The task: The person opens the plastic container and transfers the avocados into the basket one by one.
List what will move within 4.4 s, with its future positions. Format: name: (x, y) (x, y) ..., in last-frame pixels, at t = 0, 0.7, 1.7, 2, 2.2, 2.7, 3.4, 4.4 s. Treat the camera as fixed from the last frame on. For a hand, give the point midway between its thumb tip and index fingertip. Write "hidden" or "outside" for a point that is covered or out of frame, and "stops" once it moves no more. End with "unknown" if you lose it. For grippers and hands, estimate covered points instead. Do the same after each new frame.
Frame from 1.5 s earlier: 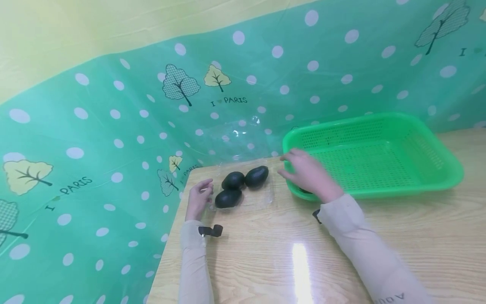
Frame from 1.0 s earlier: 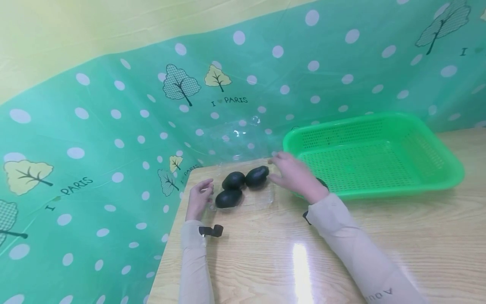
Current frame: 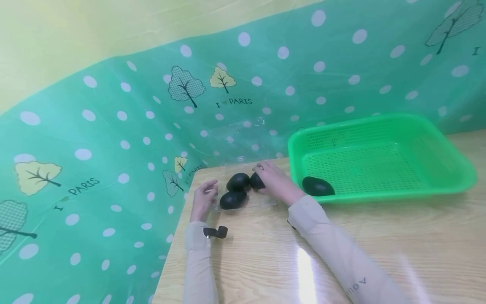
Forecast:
dark avocado: (258, 181) (256, 181) (256, 182) (255, 180) (255, 179) (255, 175) (266, 167) (284, 159)
right hand: (253, 180) (252, 179) (252, 182) (251, 181) (251, 180) (253, 175) (262, 167) (281, 158)

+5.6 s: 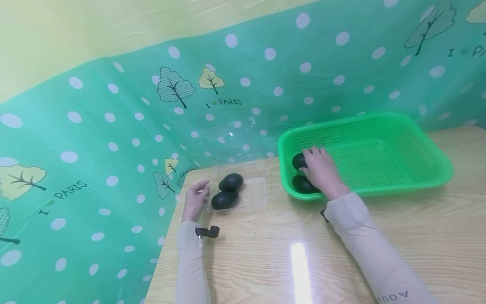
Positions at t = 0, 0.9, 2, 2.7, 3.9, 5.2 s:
dark avocado: (301, 161) (303, 166) hidden (309, 167) stops
right hand: (300, 159) (304, 165) (284, 158) (247, 173) (219, 198) (218, 199)

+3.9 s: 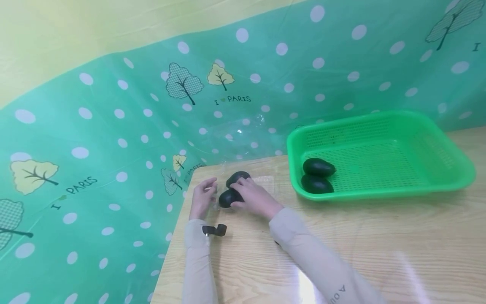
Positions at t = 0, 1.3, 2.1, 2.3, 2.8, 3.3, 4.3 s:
dark avocado: (231, 198) (230, 199) (233, 196) (232, 194) (237, 187) (248, 180) (288, 166)
right hand: (227, 196) (226, 197) (228, 195) (227, 193) (232, 187) (243, 179) (283, 166)

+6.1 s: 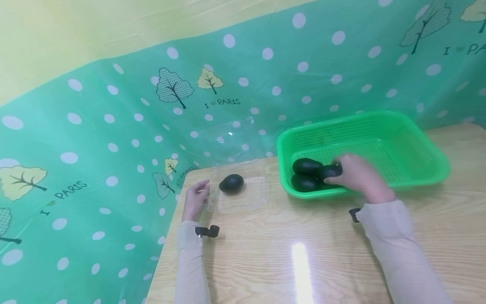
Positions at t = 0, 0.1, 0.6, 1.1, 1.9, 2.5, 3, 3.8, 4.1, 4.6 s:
dark avocado: (330, 173) (331, 173) (331, 177) (334, 179) (341, 179) stops
right hand: (326, 175) (327, 176) (329, 181) (324, 173) (268, 159) (234, 173) (227, 178) (225, 185) (226, 182) (232, 175)

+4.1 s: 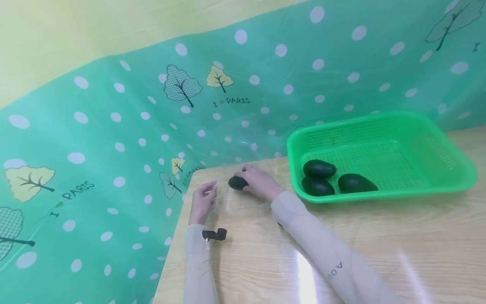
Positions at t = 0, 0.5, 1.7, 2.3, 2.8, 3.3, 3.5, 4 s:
dark avocado: (239, 182) (245, 176) (292, 157) (318, 152) (338, 155) (349, 160) (351, 162) (353, 164)
right hand: (235, 183) (241, 176) (289, 156) (317, 153) (337, 154) (350, 160) (353, 161) (356, 162)

